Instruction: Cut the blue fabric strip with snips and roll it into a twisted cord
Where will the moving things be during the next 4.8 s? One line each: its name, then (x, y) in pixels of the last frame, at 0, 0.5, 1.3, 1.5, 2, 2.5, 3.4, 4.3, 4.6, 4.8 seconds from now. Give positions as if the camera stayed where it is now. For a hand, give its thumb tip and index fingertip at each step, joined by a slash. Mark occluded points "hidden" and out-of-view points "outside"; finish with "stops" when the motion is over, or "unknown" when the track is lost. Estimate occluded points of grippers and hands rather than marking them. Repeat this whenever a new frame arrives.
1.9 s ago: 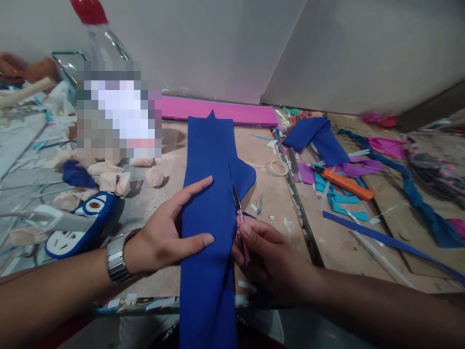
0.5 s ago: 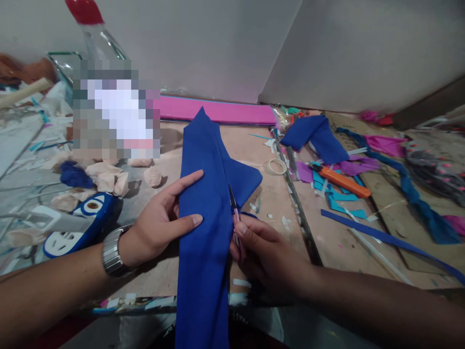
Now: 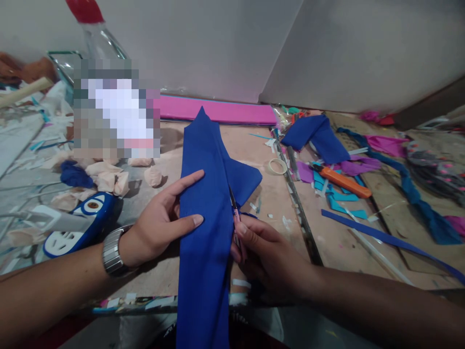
wide blue fabric strip: (206, 223) (207, 223) (204, 244) (201, 245) (193, 246) (196, 245) stops
pink-handled thread snips: (237, 221) (237, 222) (235, 228) (234, 231) (229, 238) stops
left hand: (208, 216)/(202, 172) (207, 217)/(202, 171) (205, 218)/(200, 167) (201, 204)/(200, 174) (208, 214)/(195, 165) (209, 216)/(195, 164) stops
right hand: (233, 220)/(234, 246) (233, 220)/(236, 248) (233, 224)/(231, 237) (232, 230)/(235, 253) (227, 239)/(222, 257) (228, 246)/(222, 264) (227, 244)/(223, 260) (227, 247)/(223, 263) stops

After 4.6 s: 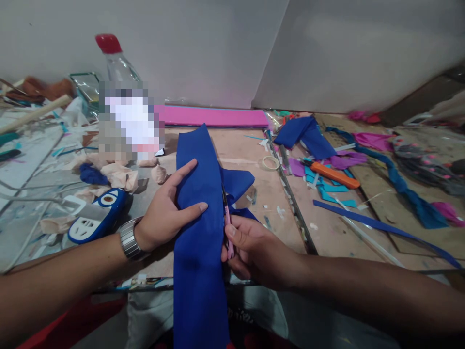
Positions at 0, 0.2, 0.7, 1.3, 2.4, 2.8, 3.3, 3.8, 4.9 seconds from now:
pink-handled thread snips: (227, 220) (228, 220) (231, 213) (228, 216) (229, 212) (230, 213) (230, 213) (231, 214) (233, 209)
right hand: (222, 223)/(221, 241) (222, 223)/(221, 243) (225, 217)/(225, 240) (224, 220)/(224, 233) (225, 215)/(226, 236) (224, 215)/(225, 236) (227, 215)/(222, 225) (226, 215)/(225, 228) (228, 210)/(222, 219)

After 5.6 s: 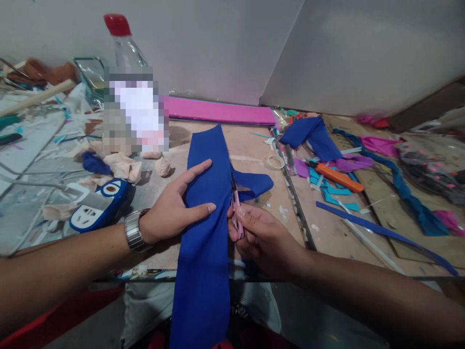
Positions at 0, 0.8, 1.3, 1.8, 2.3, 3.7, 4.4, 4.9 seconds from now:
wide blue fabric strip: (206, 228) (196, 227) (195, 220) (193, 223) (195, 209) (202, 211) stops
pink-handled thread snips: (237, 207) (234, 205) (231, 223) (228, 219) (226, 224) (230, 218) stops
left hand: (219, 205)/(212, 161) (209, 184)/(201, 151) (207, 183)/(198, 150) (199, 184)/(200, 152) (196, 181)/(195, 139) (202, 192)/(203, 147) stops
right hand: (232, 207)/(230, 217) (232, 202)/(224, 211) (232, 232)/(221, 236) (227, 227)/(215, 231) (222, 226)/(215, 235) (225, 223)/(218, 229) (225, 224)/(220, 232) (225, 224)/(221, 233)

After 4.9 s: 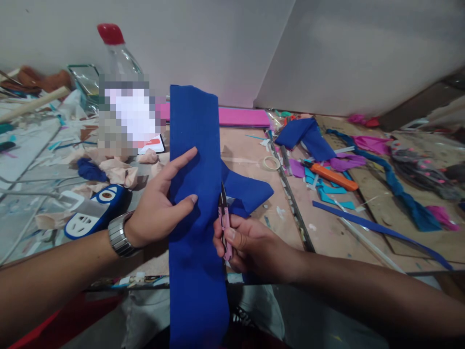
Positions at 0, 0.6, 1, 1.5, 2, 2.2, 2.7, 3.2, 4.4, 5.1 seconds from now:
pink-handled thread snips: (225, 222) (224, 222) (227, 215) (228, 214) (228, 214) (229, 214) (228, 215) (230, 215) (228, 211) (225, 215)
right hand: (221, 228)/(219, 236) (221, 229)/(217, 236) (225, 223)/(217, 230) (225, 220)/(218, 226) (224, 220)/(219, 226) (224, 220)/(219, 226) (225, 221)/(219, 227) (225, 221)/(221, 228) (220, 223)/(215, 221) (222, 222)/(212, 225)

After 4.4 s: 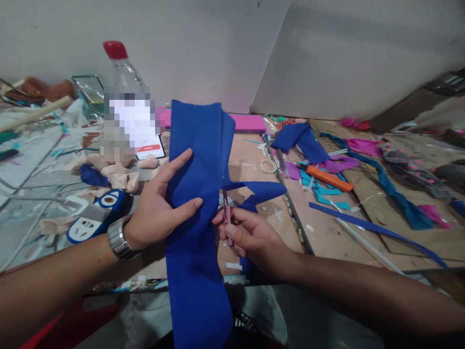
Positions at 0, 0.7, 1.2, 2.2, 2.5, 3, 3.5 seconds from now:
left hand: (203, 199)/(192, 150) (203, 201)/(194, 153) (206, 203)/(196, 155) (209, 204)/(198, 156) (209, 205)/(198, 157) (210, 212)/(203, 159) (210, 211)/(203, 160)
right hand: (220, 225)/(214, 223) (221, 223)/(211, 227) (220, 225)/(215, 231) (219, 226)/(220, 235) (220, 226)/(221, 235) (227, 219)/(220, 226) (227, 219)/(220, 226)

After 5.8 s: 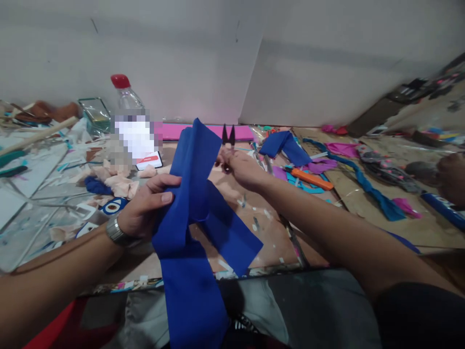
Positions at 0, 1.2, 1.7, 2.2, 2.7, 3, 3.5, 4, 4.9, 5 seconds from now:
wide blue fabric strip: (182, 228) (190, 217) (188, 214) (188, 215) (190, 216) (192, 216) (188, 216) (190, 218) (192, 227) (192, 227)
pink-handled thread snips: (228, 147) (241, 91) (224, 151) (249, 112) (238, 144) (235, 170) (257, 135) (231, 144) (240, 165) (241, 160)
left hand: (173, 191)/(181, 185) (187, 185)/(175, 148) (183, 181)/(168, 144) (185, 181)/(170, 145) (180, 178)/(164, 142) (180, 179)/(165, 143) (183, 182)/(169, 145) (185, 182)/(171, 147) (190, 191)/(178, 159) (190, 190)/(178, 159)
right hand: (212, 147)/(221, 163) (211, 139)/(238, 127) (220, 184)/(230, 165) (216, 160)/(240, 148) (223, 180)/(240, 160) (222, 198)/(239, 181) (225, 165)/(253, 159) (233, 151)/(244, 151) (235, 175)/(247, 174) (230, 171)/(246, 173)

